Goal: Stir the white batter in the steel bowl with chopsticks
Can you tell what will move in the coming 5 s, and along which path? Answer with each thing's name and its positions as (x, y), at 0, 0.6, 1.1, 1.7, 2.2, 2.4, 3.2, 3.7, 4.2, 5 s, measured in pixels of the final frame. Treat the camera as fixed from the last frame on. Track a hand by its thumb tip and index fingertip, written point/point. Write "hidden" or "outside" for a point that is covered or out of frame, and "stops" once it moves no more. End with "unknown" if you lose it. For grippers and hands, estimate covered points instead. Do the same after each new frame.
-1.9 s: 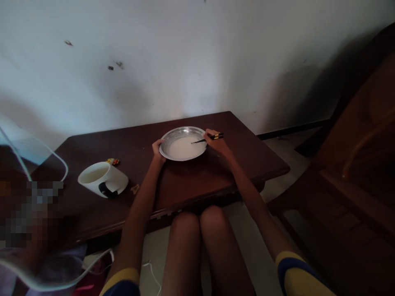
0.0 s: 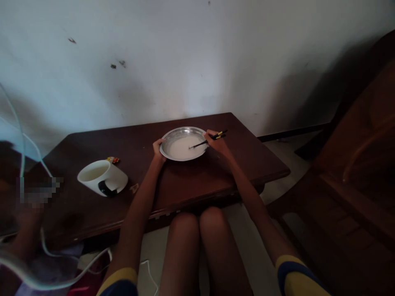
black chopsticks with gold bands: (209, 141) (208, 139) (211, 138) (207, 139) (215, 137) (203, 142) (203, 142) (211, 137) (214, 137) (218, 138)
right hand: (199, 134)/(205, 142) (201, 132)/(208, 139) (203, 131)/(209, 139) (202, 135)/(206, 140) (208, 133)/(209, 139) (202, 138)/(204, 141) (203, 139)/(206, 141) (209, 136)/(209, 137) unknown

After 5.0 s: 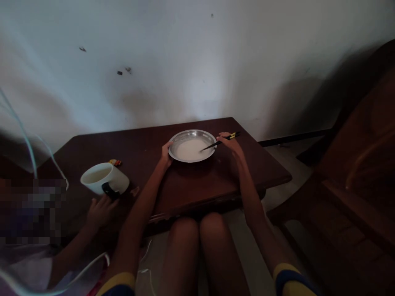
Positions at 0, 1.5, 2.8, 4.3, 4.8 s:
black chopsticks with gold bands: (220, 142) (207, 143) (215, 141) (206, 145) (209, 143)

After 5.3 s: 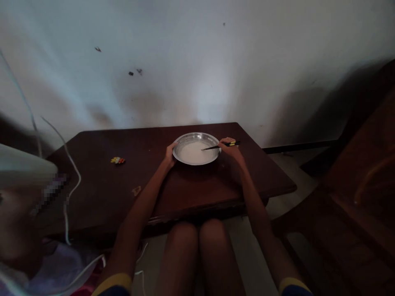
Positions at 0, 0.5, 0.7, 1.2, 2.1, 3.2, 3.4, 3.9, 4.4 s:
black chopsticks with gold bands: (217, 147) (221, 147) (215, 152) (214, 153) (226, 144) (231, 143) (215, 150) stops

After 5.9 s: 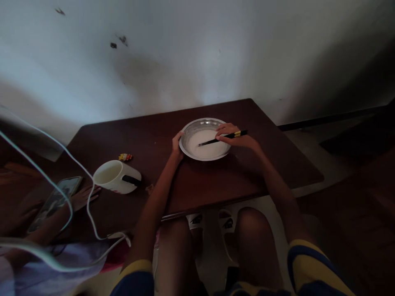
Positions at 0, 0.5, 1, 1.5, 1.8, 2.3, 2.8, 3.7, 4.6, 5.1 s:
black chopsticks with gold bands: (223, 138) (220, 137) (222, 137) (223, 136) (240, 128) (241, 125) (236, 127) (220, 136) (240, 130) (239, 129)
right hand: (218, 137)/(218, 139) (216, 136)/(215, 137) (214, 134)/(215, 137) (214, 133)/(218, 137) (228, 121)/(233, 131) (228, 116)/(237, 128) (225, 120)/(233, 129) (208, 133)/(216, 139) (230, 132)/(235, 133) (230, 130)/(234, 132)

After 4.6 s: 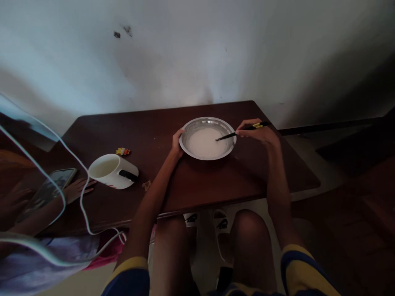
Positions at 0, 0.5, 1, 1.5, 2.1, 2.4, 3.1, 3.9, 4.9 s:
black chopsticks with gold bands: (242, 132) (241, 130) (233, 130) (233, 130) (244, 130) (224, 141) (237, 132) (225, 140) (223, 138)
right hand: (232, 132)/(237, 133) (232, 131)/(235, 133) (227, 131)/(230, 133) (226, 131)/(230, 132) (235, 130)/(238, 132) (220, 142)/(222, 142) (229, 134)/(232, 134) (221, 141)/(223, 140) (220, 139)/(221, 139)

